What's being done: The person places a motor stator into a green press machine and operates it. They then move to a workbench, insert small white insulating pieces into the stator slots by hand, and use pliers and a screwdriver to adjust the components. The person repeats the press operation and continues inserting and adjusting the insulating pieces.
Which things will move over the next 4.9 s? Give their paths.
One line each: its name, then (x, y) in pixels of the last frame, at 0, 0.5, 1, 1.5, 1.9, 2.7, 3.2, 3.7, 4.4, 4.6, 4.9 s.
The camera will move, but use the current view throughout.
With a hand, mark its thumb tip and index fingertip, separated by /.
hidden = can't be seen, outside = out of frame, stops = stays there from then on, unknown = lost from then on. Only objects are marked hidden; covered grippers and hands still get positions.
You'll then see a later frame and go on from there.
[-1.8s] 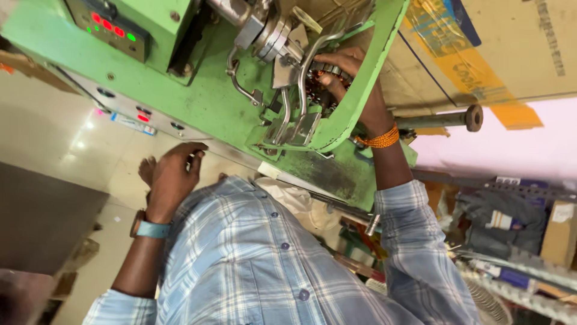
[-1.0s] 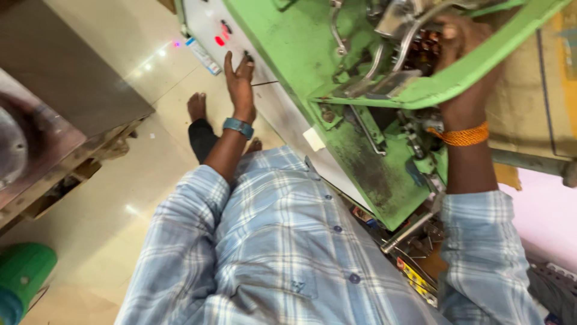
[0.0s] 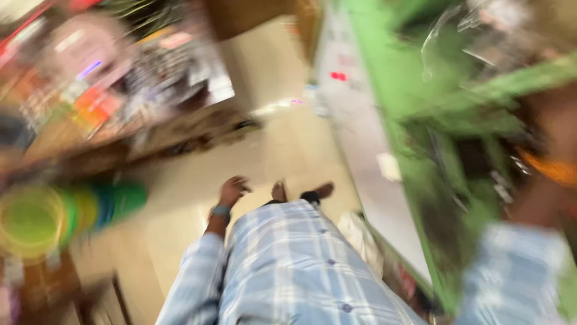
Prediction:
steel scissors: hidden (32, 116) (32, 116) (58, 129) (75, 142) outside outside outside outside outside outside
left hand: (249, 175)/(251, 163) (156, 243)/(155, 240) (13, 227)/(7, 223) outside outside outside outside outside outside outside outside
right hand: (543, 80)/(550, 71) (335, 93)/(344, 100) (23, 143)/(8, 133) (62, 144)/(59, 132) (85, 153)/(69, 119) outside/(11, 165) outside outside outside outside outside

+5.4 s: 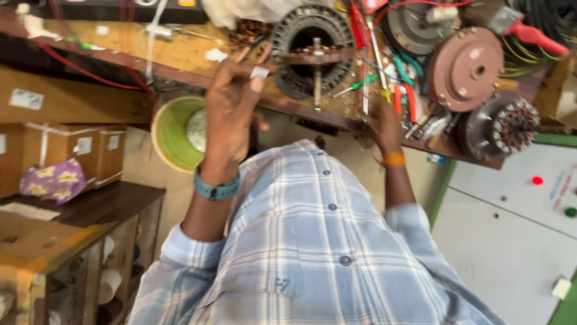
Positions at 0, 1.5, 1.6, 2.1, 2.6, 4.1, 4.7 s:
copper-wound stator with long shaft: (316, 57) (316, 57) (316, 57) (316, 57) (316, 57) (324, 60) (327, 44)
steel scissors: (365, 90) (375, 76) stops
small white insulating piece: (260, 73) (314, 110) (319, 105) (328, 113) (312, 130) (350, 88) (325, 63)
left hand: (259, 77)/(255, 75) (309, 116)/(308, 104) (315, 115)/(317, 102) (315, 120)/(326, 107) (308, 132)/(308, 130) (312, 72)/(321, 36) (321, 63)/(328, 17)
right hand: (363, 111)/(373, 94) (317, 110)/(315, 106) (326, 109)/(323, 105) (331, 114)/(337, 111) (314, 135)/(321, 130) (354, 91)/(361, 79) (332, 68)/(335, 63)

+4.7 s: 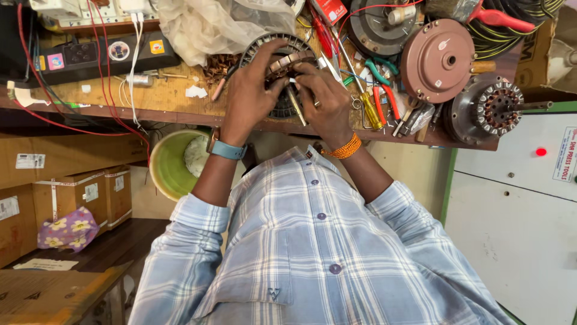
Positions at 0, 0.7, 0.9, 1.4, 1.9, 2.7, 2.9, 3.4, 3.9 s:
copper-wound stator with long shaft: (288, 64) (277, 61) (278, 61) (281, 60) (281, 67) (285, 67) (284, 68) (289, 67) (296, 62)
small white insulating piece: (292, 80) (298, 68) (295, 65) (293, 67) (291, 71) (292, 74) (294, 73) stops
left hand: (289, 81)/(284, 39) (282, 72)/(284, 45) (284, 72)/(288, 46) (289, 73)/(291, 45) (287, 76)/(293, 57) (286, 80)/(286, 64) (287, 81)/(287, 64) (289, 80)/(287, 64) (293, 76)/(291, 59)
right hand: (300, 84)/(301, 79) (302, 71)/(302, 65) (300, 62)/(304, 57) (307, 68)/(303, 65) (299, 70)/(302, 64) (303, 72)/(302, 69) (302, 73)/(304, 66) (302, 74)/(304, 71) (305, 77)/(297, 72)

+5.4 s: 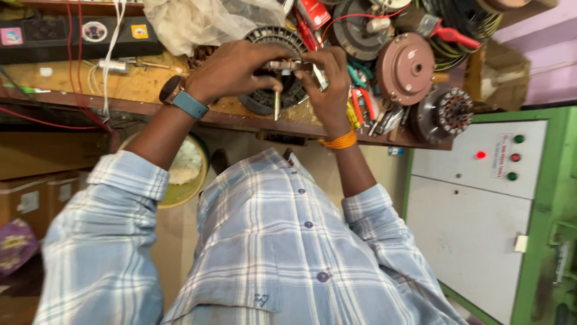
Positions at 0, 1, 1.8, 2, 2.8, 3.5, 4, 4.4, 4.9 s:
copper-wound stator with long shaft: (284, 67) (280, 76) (280, 81) (280, 83) (280, 89) (280, 89) hidden hidden hidden
left hand: (280, 84)/(288, 53) (280, 92)/(278, 61) (283, 86)/(272, 68) (284, 89)/(272, 70) (283, 91)/(274, 73) (265, 108)/(253, 86) (407, 186)/(418, 180) outside (574, 237)/outside
right hand: (294, 74)/(308, 56) (283, 95)/(287, 59) (282, 88)/(292, 65) (282, 89)/(293, 69) (284, 95)/(293, 74) (318, 136)/(326, 121) (424, 242)/(425, 235) outside outside

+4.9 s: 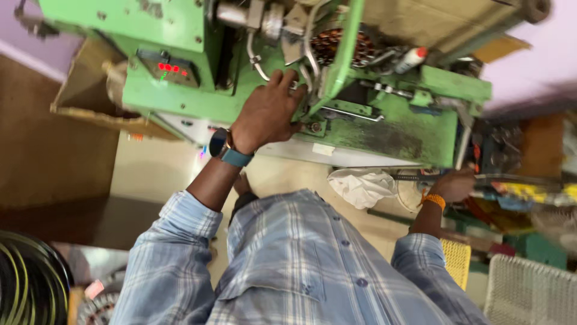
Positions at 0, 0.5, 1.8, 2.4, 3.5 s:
copper-wound stator with grey core: (343, 47) (343, 47) (355, 43) (351, 42) (351, 51)
steel machine lever handle: (463, 146) (497, 131) hidden hidden (473, 133)
curved steel winding arm: (255, 61) (239, 71) (273, 91) (273, 101) (278, 95)
left hand: (301, 130)/(302, 91) (289, 123)/(300, 88) (334, 68)/(317, 50) (287, 82)/(288, 69) (259, 55)/(277, 50)
right hand: (479, 161)/(468, 174) (572, 84)/(575, 78) (360, 43)/(368, 18) (354, 48)/(361, 25) (469, 128)/(489, 119)

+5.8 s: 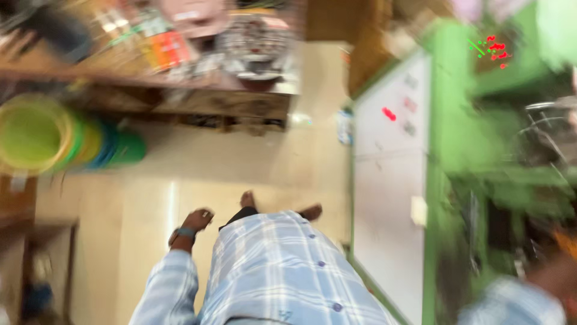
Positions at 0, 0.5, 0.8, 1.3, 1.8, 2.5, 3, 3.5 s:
steel scissors: hidden (125, 34) (125, 34) (139, 45) (142, 58) (119, 31) outside (10, 48)
left hand: (223, 207)/(222, 209) (147, 194)/(150, 190) (49, 136)/(48, 130) (2, 61)/outside (2, 76)/outside outside outside outside

